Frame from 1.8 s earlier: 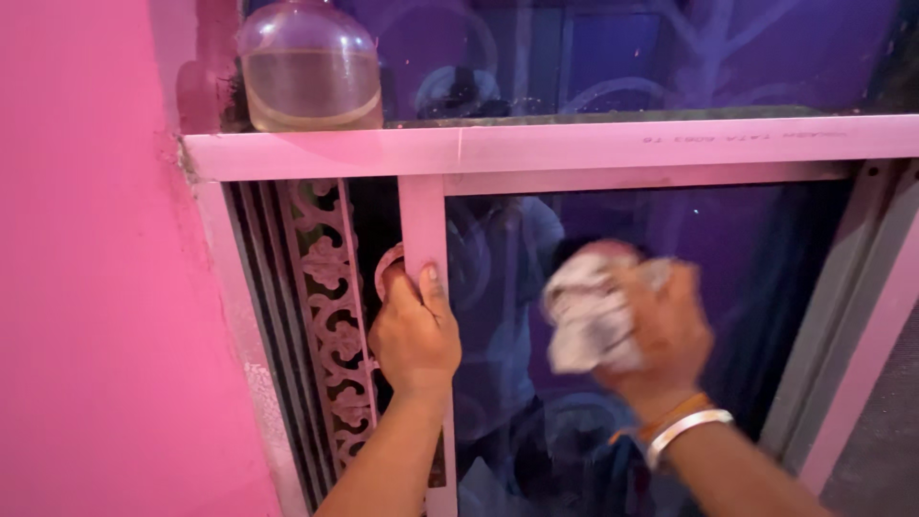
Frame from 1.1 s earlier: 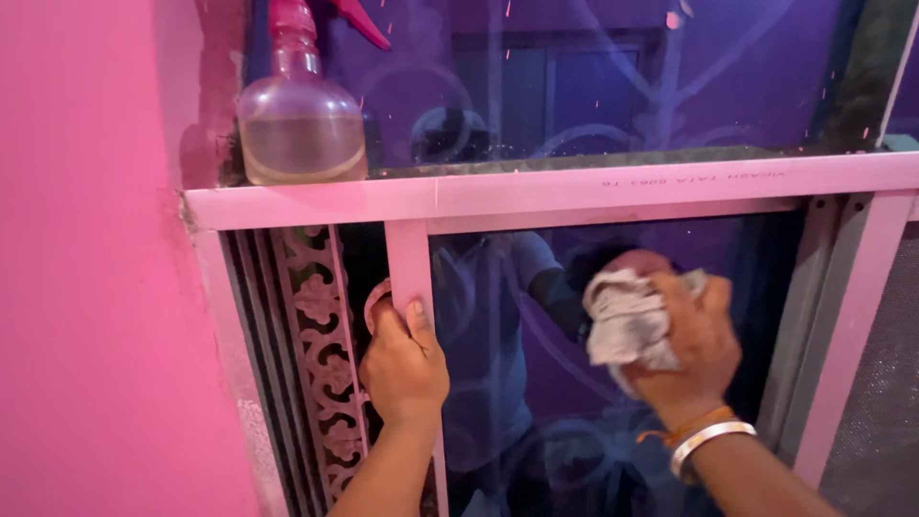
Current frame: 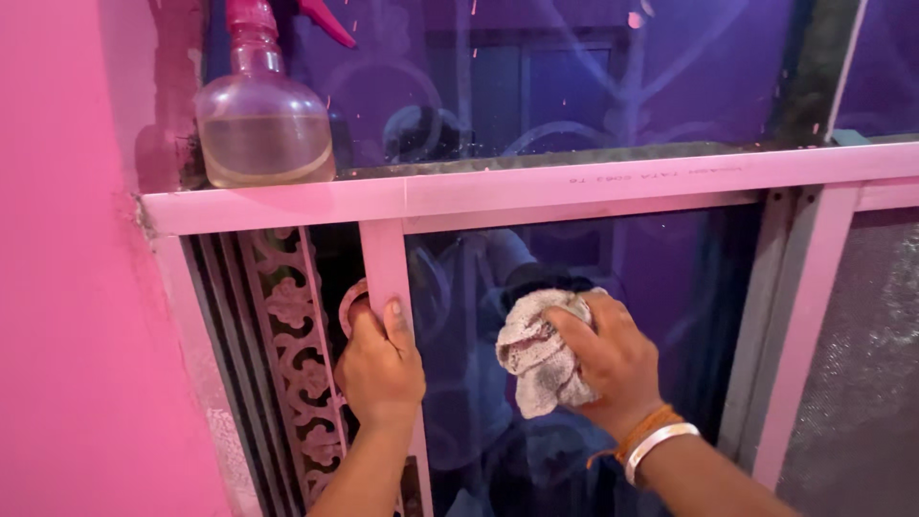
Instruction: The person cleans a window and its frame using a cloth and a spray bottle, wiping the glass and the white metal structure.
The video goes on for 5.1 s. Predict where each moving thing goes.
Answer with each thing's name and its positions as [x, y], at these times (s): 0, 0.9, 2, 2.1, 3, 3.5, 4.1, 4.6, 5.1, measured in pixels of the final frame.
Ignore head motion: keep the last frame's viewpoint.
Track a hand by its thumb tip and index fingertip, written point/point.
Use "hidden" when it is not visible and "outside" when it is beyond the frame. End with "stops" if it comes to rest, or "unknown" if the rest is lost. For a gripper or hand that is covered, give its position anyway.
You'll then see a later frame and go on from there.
white and pink cleaning cloth: [546, 349] [587, 338] [682, 268] [653, 295] [647, 340] [692, 290] [692, 277] [669, 304] [672, 371]
sliding glass window panel: [563, 399] [556, 403] [546, 397] [543, 401] [521, 396] stops
left hand: [391, 302]/[378, 304] [390, 305]/[372, 304] [355, 305]/[334, 312] [351, 304]/[332, 317] [342, 309]/[298, 319] [352, 306]/[303, 318] [349, 310]/[304, 329] stops
right hand: [536, 356]/[551, 309] [583, 344]/[595, 301] [661, 280]/[703, 230] [642, 299]/[678, 248] [638, 347]/[660, 295] [672, 309]/[708, 260] [667, 292]/[708, 244] [649, 317]/[686, 277] [648, 373]/[682, 333]

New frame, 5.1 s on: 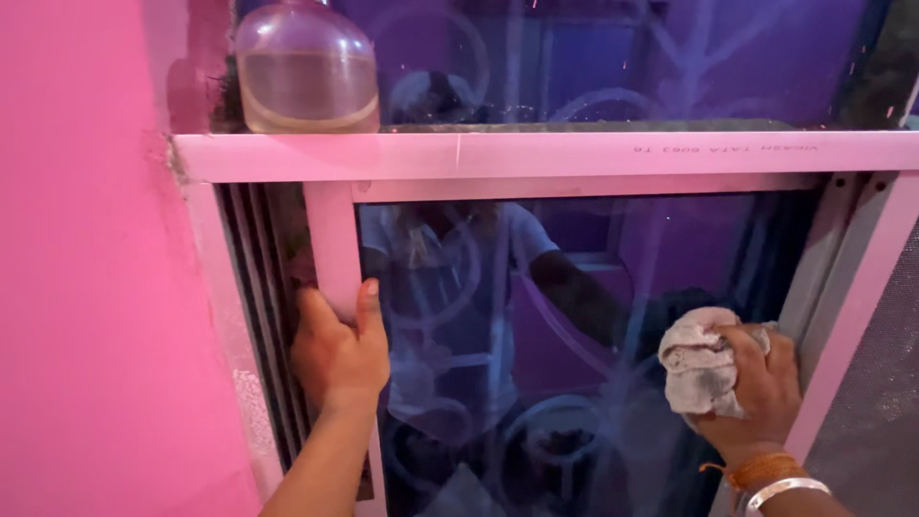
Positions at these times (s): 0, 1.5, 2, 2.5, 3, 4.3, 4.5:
white and pink cleaning cloth: [705, 362] [606, 382] [694, 244] [760, 240] [628, 253] [612, 249] [560, 264]
left hand: [374, 283]/[325, 296] [375, 288]/[325, 303] [373, 293]/[326, 314] [374, 296]/[325, 312] [366, 301]/[319, 320] [377, 294]/[330, 309] [376, 292]/[331, 312]
right hand: [678, 363]/[720, 323] [642, 314]/[693, 277] [677, 236]/[741, 206] [639, 237]/[688, 193] [593, 268]/[631, 219] [576, 224]/[629, 212] [542, 262]/[582, 221]

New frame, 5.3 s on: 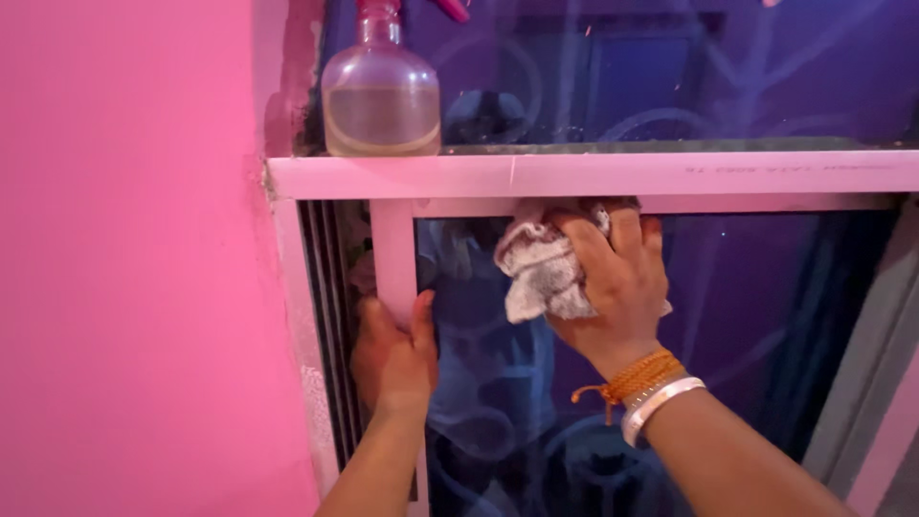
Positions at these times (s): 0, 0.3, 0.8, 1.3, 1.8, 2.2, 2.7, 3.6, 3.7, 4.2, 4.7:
white and pink cleaning cloth: [551, 266] [662, 257] [497, 275] [525, 265] [533, 285] [441, 288] [425, 300] [410, 293] [415, 307] [407, 379] [406, 344]
left hand: [429, 296]/[387, 306] [435, 296]/[389, 306] [435, 301]/[386, 301] [435, 307]/[393, 314] [440, 308]/[389, 310] [442, 328]/[401, 320] [440, 328]/[396, 307] [454, 357]/[401, 332] [468, 360]/[408, 328] [468, 377]/[429, 340] [468, 365]/[426, 335]
right hand: [535, 272]/[566, 218] [634, 241]/[686, 208] [499, 277]/[512, 232] [504, 262]/[537, 216] [513, 280]/[548, 238] [433, 277]/[449, 229] [437, 295]/[435, 249] [430, 280]/[406, 250] [437, 285]/[413, 255] [424, 364]/[391, 339] [427, 334]/[398, 303]

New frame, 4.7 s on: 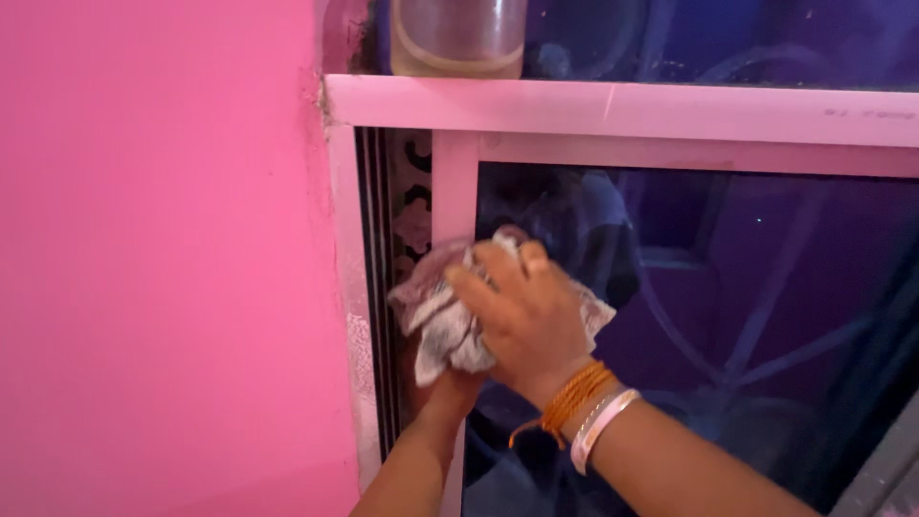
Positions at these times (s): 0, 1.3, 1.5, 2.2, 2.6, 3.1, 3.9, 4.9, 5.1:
white and pink cleaning cloth: [457, 309] [474, 304] [463, 385] [498, 408] [594, 302] [529, 405] [609, 378] [743, 311] [703, 343]
left hand: [505, 335]/[463, 303] [466, 352]/[425, 332] [486, 352]/[478, 333] [475, 345]/[445, 342] [484, 354]/[436, 347] [480, 356]/[441, 359] [476, 358]/[434, 358] [576, 340]/[563, 270] [581, 330]/[559, 266]
right hand: [477, 301]/[452, 268] [472, 308]/[481, 268] [467, 383]/[458, 351] [512, 401]/[492, 375] [573, 300]/[612, 266] [539, 397]/[531, 371] [594, 386]/[592, 359] [714, 309]/[760, 284] [689, 338]/[730, 314]

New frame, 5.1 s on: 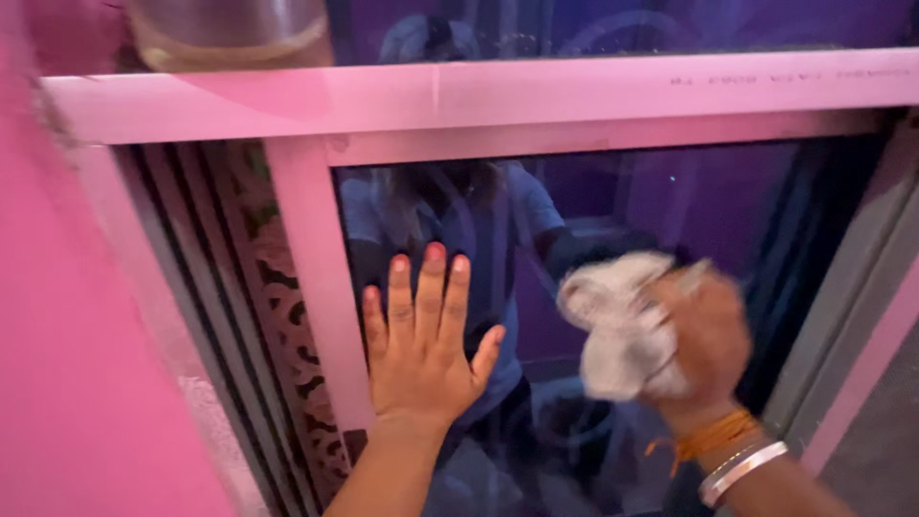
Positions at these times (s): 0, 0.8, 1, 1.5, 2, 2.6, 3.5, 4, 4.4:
white and pink cleaning cloth: [625, 322] [637, 367] [624, 384] [635, 383] [643, 380] [686, 333] [694, 391] [728, 284] [683, 411]
left hand: [495, 326]/[457, 257] [487, 327]/[453, 264] [482, 324]/[472, 263] [573, 336]/[598, 258] [578, 341]/[599, 261] [578, 340]/[597, 261] [576, 343]/[592, 263] [571, 344]/[589, 267] [569, 344]/[586, 268]
right hand: [610, 318]/[649, 285] [614, 325]/[653, 289] [608, 371]/[639, 336] [624, 378]/[656, 331] [628, 372]/[660, 332] [662, 319]/[695, 287] [694, 336]/[742, 298] [694, 290]/[746, 255] [666, 347]/[709, 314]

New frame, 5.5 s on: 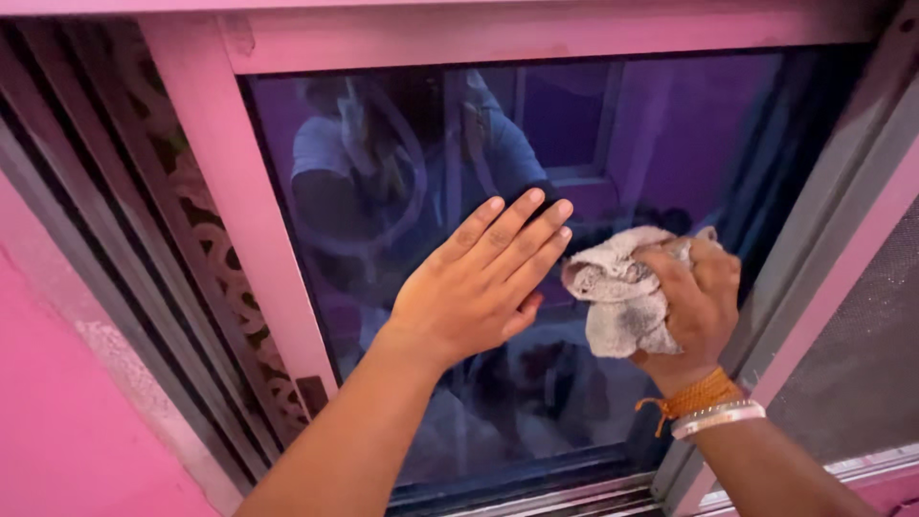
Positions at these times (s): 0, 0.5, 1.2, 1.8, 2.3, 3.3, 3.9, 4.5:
white and pink cleaning cloth: [627, 289] [601, 355] [540, 384] [487, 421] [462, 410] [392, 409] [348, 422] [259, 383]
left hand: [534, 294]/[559, 223] [412, 327]/[373, 265] [355, 343]/[284, 310] [341, 343]/[275, 325] [329, 345]/[296, 338] [296, 353]/[301, 344] [293, 360]/[308, 348] [360, 405]/[342, 370]
right hand: [598, 296]/[637, 257] [589, 362]/[612, 318] [531, 386]/[547, 347] [493, 419]/[487, 384] [469, 400]/[454, 373] [394, 404]/[375, 374] [340, 422]/[322, 393] [253, 397]/[255, 350]

